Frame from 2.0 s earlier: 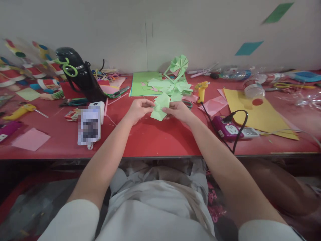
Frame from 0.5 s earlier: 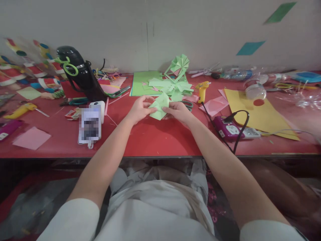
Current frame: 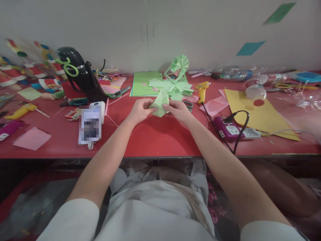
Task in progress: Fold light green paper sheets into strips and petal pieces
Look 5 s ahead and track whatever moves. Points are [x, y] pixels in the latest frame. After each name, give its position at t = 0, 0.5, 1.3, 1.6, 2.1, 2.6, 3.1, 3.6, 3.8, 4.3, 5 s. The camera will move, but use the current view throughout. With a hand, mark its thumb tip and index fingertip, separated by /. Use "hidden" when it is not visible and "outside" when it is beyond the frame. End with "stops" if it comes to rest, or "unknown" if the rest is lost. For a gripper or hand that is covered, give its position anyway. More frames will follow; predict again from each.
left hand: [159, 109]/[158, 107] [158, 106]/[158, 105] [160, 111]/[155, 101] [158, 110]/[159, 105] [158, 111]/[160, 106] [155, 105]/[158, 101] [155, 102]/[158, 97] [157, 103]/[159, 97] [158, 106]/[162, 102] [164, 113]/[162, 104] [157, 109]/[155, 98]
right hand: [162, 105]/[163, 110] [160, 110]/[160, 106] [162, 109]/[164, 108] [162, 108]/[163, 109] [160, 107]/[161, 110] [159, 109]/[155, 106] [162, 102]/[169, 101] [158, 108]/[166, 97] [161, 107]/[166, 94] [166, 111]/[159, 96] [163, 102]/[169, 101]

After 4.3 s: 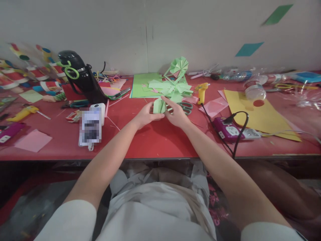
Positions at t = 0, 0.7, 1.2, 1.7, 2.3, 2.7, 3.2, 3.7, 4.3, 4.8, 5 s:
folded light green paper piece: [160, 106] [158, 106] [162, 108] [160, 110] [157, 111] [156, 111] [156, 108] [155, 110] [159, 113] [160, 108] [160, 107]
left hand: [164, 115]/[161, 105] [157, 110]/[155, 100] [159, 106]/[159, 103] [156, 104]/[158, 106] [154, 103]/[155, 106] [156, 100]/[154, 105] [153, 99]/[152, 101] [158, 105]/[154, 102] [160, 107]/[159, 110] [158, 105]/[156, 107] [154, 102]/[152, 103]
right hand: [165, 112]/[159, 98] [162, 104]/[169, 102] [162, 105]/[164, 105] [161, 106]/[162, 108] [160, 109]/[165, 114] [162, 116]/[160, 114] [160, 109]/[163, 105] [158, 111]/[161, 108] [161, 109]/[162, 104] [163, 104]/[164, 100] [166, 101]/[169, 106]

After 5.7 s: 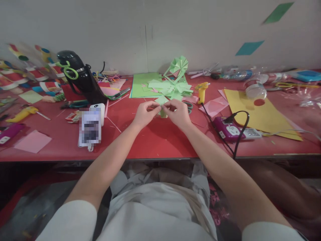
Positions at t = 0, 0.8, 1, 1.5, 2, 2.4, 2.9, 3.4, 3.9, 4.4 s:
folded light green paper piece: [162, 109] [161, 108] [161, 108] [161, 108] [162, 103] stops
left hand: [162, 108]/[161, 107] [163, 109]/[160, 105] [164, 107]/[161, 105] [161, 106]/[159, 105] [155, 101]/[155, 97] [155, 100]/[155, 96] [155, 105]/[156, 100] [155, 104]/[155, 98] [156, 103]/[155, 99] [155, 106]/[154, 99]
right hand: [163, 106]/[163, 110] [164, 107]/[161, 109] [163, 107]/[161, 109] [162, 107]/[159, 109] [162, 104]/[163, 104] [163, 103]/[164, 99] [160, 108]/[162, 104] [162, 102]/[161, 106] [159, 106]/[160, 106] [164, 103]/[167, 107]

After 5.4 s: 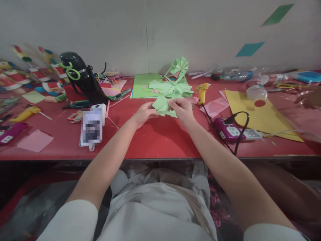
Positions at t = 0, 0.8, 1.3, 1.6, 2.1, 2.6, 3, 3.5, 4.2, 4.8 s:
folded light green paper piece: [162, 106] [159, 111] [160, 109] [161, 108] [159, 110] [157, 111] [156, 112] [155, 118] stops
left hand: [159, 112]/[161, 106] [164, 114]/[160, 112] [162, 118]/[160, 114] [159, 123]/[161, 113] [162, 114]/[160, 110] [162, 113]/[158, 113] [161, 112]/[156, 112] [159, 109]/[156, 111] [162, 115]/[157, 112] [160, 110]/[157, 113]
right hand: [168, 100]/[167, 106] [162, 105]/[162, 109] [164, 103]/[165, 107] [166, 101]/[167, 107] [163, 104]/[163, 109] [160, 108]/[163, 113] [158, 110]/[164, 117] [156, 116]/[165, 120] [159, 113]/[163, 115] [159, 110]/[161, 115]

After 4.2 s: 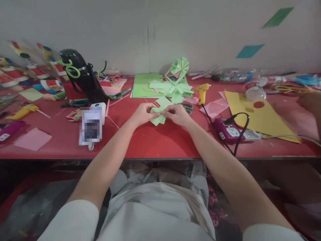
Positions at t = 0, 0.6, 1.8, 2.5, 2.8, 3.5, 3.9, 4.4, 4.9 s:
left hand: [163, 114]/[158, 112] [161, 110]/[158, 113] [158, 111]/[157, 102] [158, 110]/[155, 109] [157, 110]/[153, 109] [154, 117]/[156, 117] [153, 118]/[157, 120] [156, 118]/[155, 118] [159, 116]/[157, 118]
right hand: [159, 112]/[163, 115] [160, 110]/[162, 114] [160, 108]/[159, 105] [160, 110]/[160, 104] [161, 111]/[163, 108] [164, 116]/[161, 118] [167, 118]/[161, 121] [164, 118]/[161, 120] [161, 115]/[163, 117]

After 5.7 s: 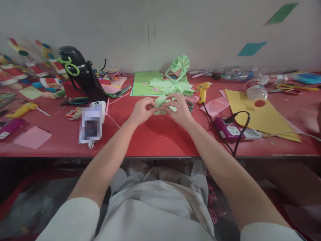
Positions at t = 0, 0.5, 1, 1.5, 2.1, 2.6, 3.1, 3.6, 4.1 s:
folded light green paper piece: [160, 108] [160, 108] [158, 116] [158, 115] [158, 115] [157, 115] [158, 115] [157, 115] [159, 113]
left hand: [159, 109]/[156, 109] [158, 110]/[159, 106] [154, 118]/[156, 119] [156, 114]/[153, 117] [155, 115]/[152, 117] [154, 116]/[154, 116] [154, 116]/[155, 116] [154, 116]/[155, 116] [156, 114]/[156, 113]
right hand: [161, 107]/[163, 108] [164, 109]/[161, 110] [161, 120]/[159, 119] [160, 115]/[163, 118] [161, 116]/[164, 117] [163, 116]/[160, 116] [163, 118]/[157, 121] [162, 118]/[160, 121] [162, 112]/[161, 115]

